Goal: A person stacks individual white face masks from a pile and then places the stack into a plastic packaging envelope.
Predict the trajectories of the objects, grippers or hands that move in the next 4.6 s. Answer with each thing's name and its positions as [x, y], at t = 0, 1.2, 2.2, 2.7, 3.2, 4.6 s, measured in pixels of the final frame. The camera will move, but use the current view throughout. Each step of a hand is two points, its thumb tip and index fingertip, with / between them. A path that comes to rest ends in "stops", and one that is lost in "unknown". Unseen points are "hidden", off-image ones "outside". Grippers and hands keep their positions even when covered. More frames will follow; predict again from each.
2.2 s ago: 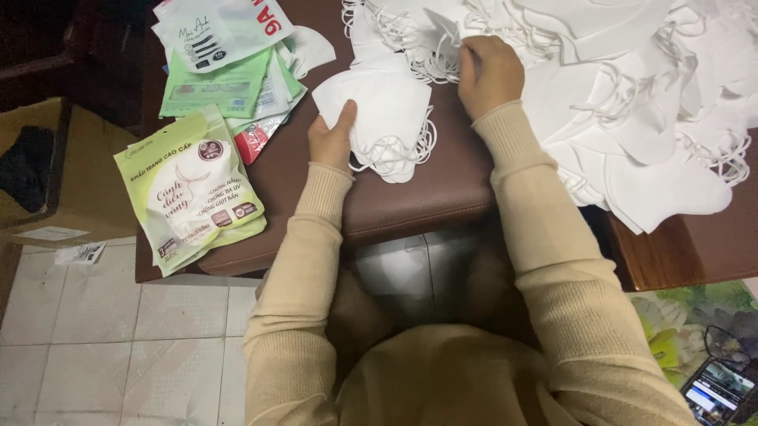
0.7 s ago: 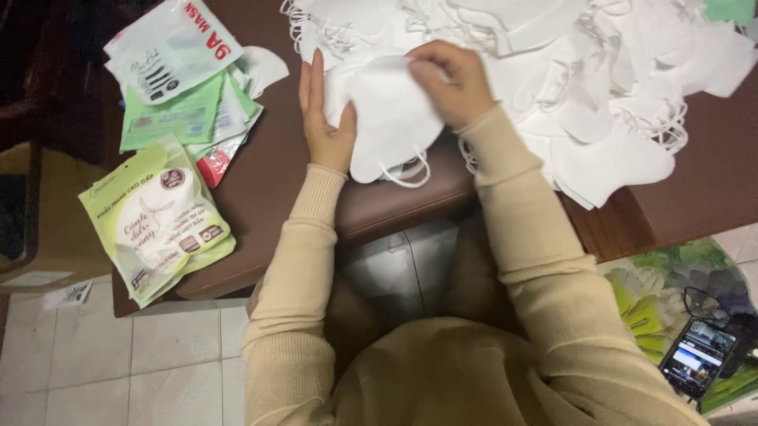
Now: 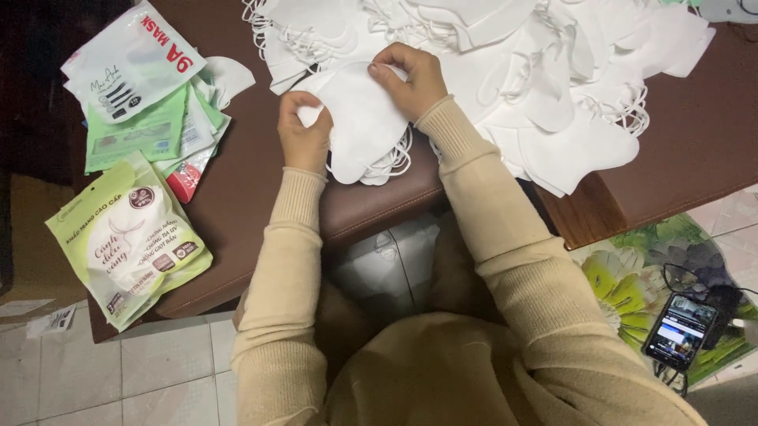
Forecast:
stack of white face masks: [359, 128] [329, 106] [360, 135] [344, 124] [349, 111] [363, 91]
white face mask: [361, 118] [332, 102] hidden hidden hidden hidden
white face mask: hidden hidden [366, 129] [375, 103] [355, 107] [365, 85]
left hand: [326, 111]/[313, 104] [291, 80]/[295, 76] [334, 99]/[345, 101] [305, 87]/[314, 109] [317, 88]/[320, 80] [334, 67]/[338, 57]
right hand: [370, 67]/[374, 69] [456, 51]/[455, 55] [371, 69]/[373, 69] [410, 28]/[425, 50] [442, 55]/[437, 25] [514, 33]/[511, 33]

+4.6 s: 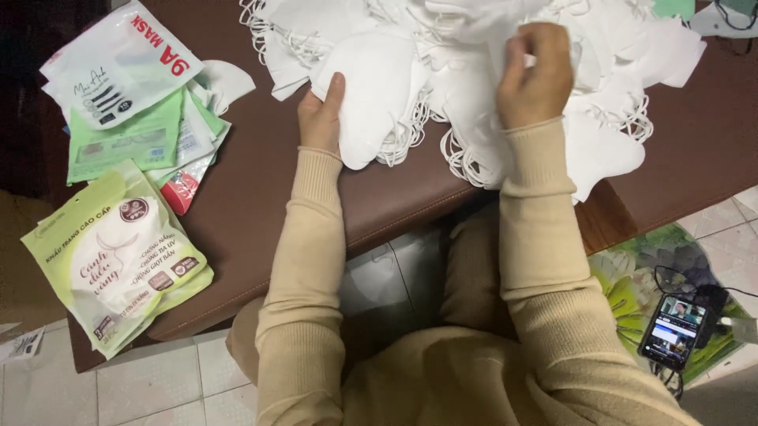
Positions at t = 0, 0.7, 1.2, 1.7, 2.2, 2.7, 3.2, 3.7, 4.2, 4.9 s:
stack of white face masks: [367, 101] [385, 100] [388, 94] [385, 93] [313, 87] [336, 110] [322, 117] [334, 124] stops
white face mask: [500, 59] [411, 72] [396, 82] [388, 87] [318, 81] [339, 106] [324, 113] [332, 124] hidden hidden
white face mask: hidden hidden hidden hidden [391, 78] [399, 78] [400, 71] [381, 67] [344, 103] [333, 114]
white face mask: hidden hidden hidden hidden hidden hidden hidden hidden [411, 61] [381, 72]
left hand: [340, 76]/[341, 66] [364, 68]/[364, 60] [370, 77]/[368, 69] [345, 69]/[350, 48] [301, 92]/[296, 80] [317, 96]/[315, 79] [297, 104]/[295, 88] [302, 90]/[313, 88] [320, 100]/[303, 80] [297, 87]/[321, 92]
right hand: [521, 46]/[518, 47] [459, 40]/[453, 46] [442, 42]/[439, 45] [427, 51]/[436, 47] [406, 72]/[422, 52] [402, 89]/[422, 62] [434, 45]/[434, 34] [421, 42]/[418, 33] [423, 52]/[434, 30] [406, 48]/[412, 47]

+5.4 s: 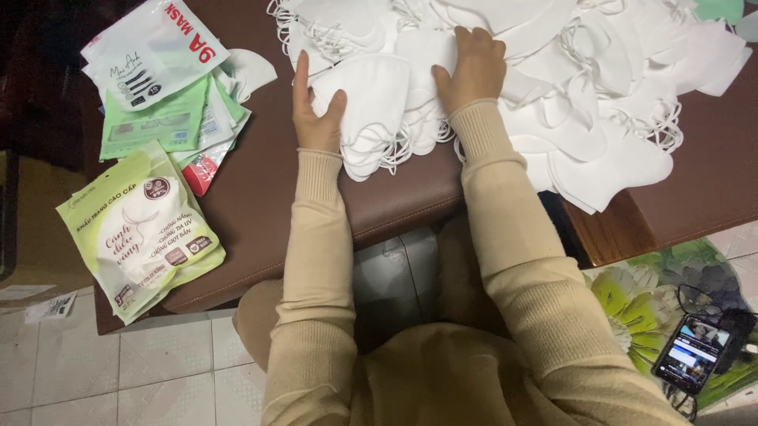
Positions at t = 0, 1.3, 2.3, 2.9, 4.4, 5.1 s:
white face mask: [426, 65] [366, 93] hidden hidden hidden hidden
white face mask: hidden [416, 84] [370, 80] [365, 95] hidden hidden
white face mask: hidden hidden hidden [419, 80] [355, 101] [355, 104]
left hand: [342, 92]/[306, 56] [339, 89]/[331, 75] [319, 77]/[341, 80] [337, 93]/[337, 80] [332, 92]/[321, 70] [333, 92]/[334, 83]
right hand: [435, 65]/[457, 30] [416, 67]/[426, 51] [393, 67]/[404, 59] [420, 78]/[446, 33] [419, 86]/[441, 60] [419, 83]/[434, 55]

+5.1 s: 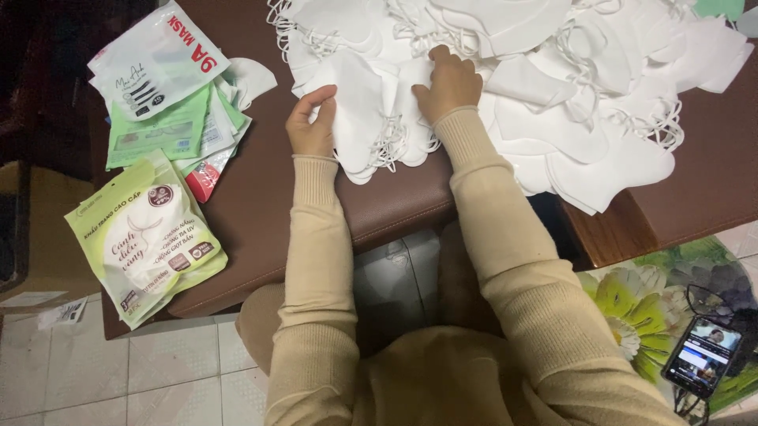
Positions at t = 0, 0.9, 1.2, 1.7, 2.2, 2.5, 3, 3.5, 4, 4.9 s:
white face mask: [412, 97] [393, 69] [359, 101] [352, 101] [352, 105] hidden hidden hidden hidden hidden
white face mask: hidden hidden hidden [413, 108] [428, 57] [371, 95] [366, 105] [358, 109] [355, 108] hidden
white face mask: hidden hidden hidden hidden hidden hidden hidden [417, 116] [418, 119] [375, 103]
left hand: [331, 98]/[331, 89] [328, 86]/[331, 83] [331, 92]/[333, 88] [330, 100]/[307, 72] [328, 101]/[331, 89] [335, 90]/[332, 117] [321, 87]/[334, 83] [335, 92]/[336, 89] [332, 92]/[333, 88] [338, 94]/[340, 86]
right hand: [418, 86]/[432, 59] [438, 35]/[440, 32] [401, 57]/[404, 55] [425, 79]/[435, 54] [472, 14]/[477, 22] [402, 53]/[407, 59] [398, 67]/[403, 77] [416, 94]/[434, 72] [421, 93]/[430, 75] [395, 69]/[408, 51]

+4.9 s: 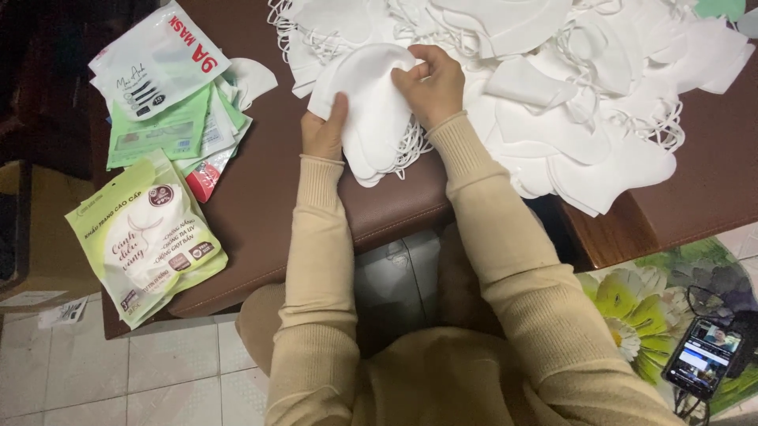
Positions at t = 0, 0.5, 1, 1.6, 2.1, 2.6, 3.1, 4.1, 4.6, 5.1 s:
stack of white face masks: [365, 118] [351, 115] [356, 119] [358, 116] [356, 117] [364, 127] [367, 120] [367, 122] [365, 121] [313, 98]
white face mask: [377, 104] [353, 105] hidden hidden hidden hidden hidden hidden hidden hidden
white face mask: hidden [413, 84] [380, 69] [362, 97] [359, 101] hidden hidden hidden hidden hidden
white face mask: [529, 83] [529, 83] [529, 83] [506, 81] [429, 78] [370, 107] [379, 106] hidden hidden hidden
white face mask: hidden hidden hidden hidden hidden hidden hidden [393, 125] [377, 121] [324, 101]
left hand: [340, 95]/[342, 87] [329, 93]/[323, 88] [323, 87]/[326, 83] [335, 95]/[333, 93] [335, 94]/[333, 95] [336, 95]/[338, 92] [347, 99]/[340, 91] [358, 104]/[349, 90] [320, 89]/[342, 85] [283, 93]/[295, 80]
right hand: [397, 70]/[409, 52] [411, 100]/[428, 68] [412, 55]/[435, 23] [495, 93]/[513, 61] [452, 61]/[468, 54] [405, 69]/[398, 64] [469, 94]/[478, 64] [390, 89]/[398, 84] [382, 78]/[393, 81] [386, 99]/[420, 57]

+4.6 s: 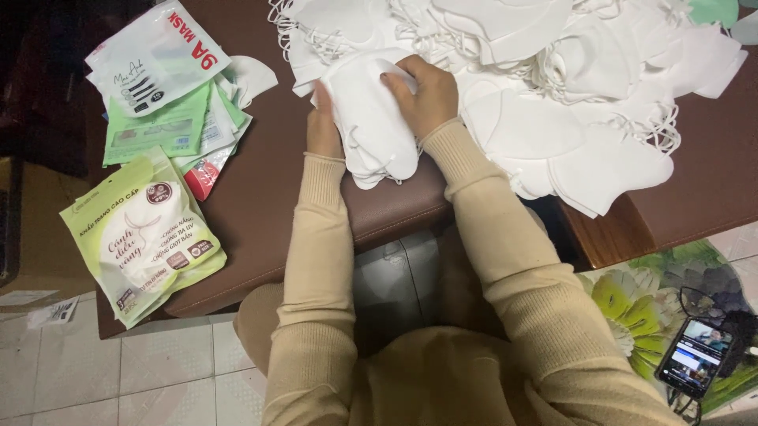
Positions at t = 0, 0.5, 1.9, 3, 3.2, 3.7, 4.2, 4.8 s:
stack of white face masks: [367, 118] [316, 95] [348, 113] [344, 100] [344, 100] [350, 111] [338, 105] [341, 106]
white face mask: [379, 118] [327, 98] hidden hidden hidden hidden hidden hidden
white face mask: hidden [390, 102] [387, 86] [347, 96] [346, 95] hidden hidden hidden
white face mask: hidden hidden hidden [421, 84] [420, 83] [377, 98] [341, 103] [344, 104]
left hand: [323, 85]/[344, 82] [287, 89]/[298, 76] [333, 94]/[284, 65] [333, 96]/[328, 86] [332, 96]/[327, 86] [322, 87]/[341, 97] [319, 90]/[318, 80] [322, 91]/[321, 81]
right hand: [385, 76]/[396, 79] [388, 97]/[422, 56] [434, 50]/[437, 58] [441, 80]/[471, 43] [453, 70]/[463, 58] [424, 54]/[428, 53] [437, 83]/[464, 57] [434, 87]/[456, 74]

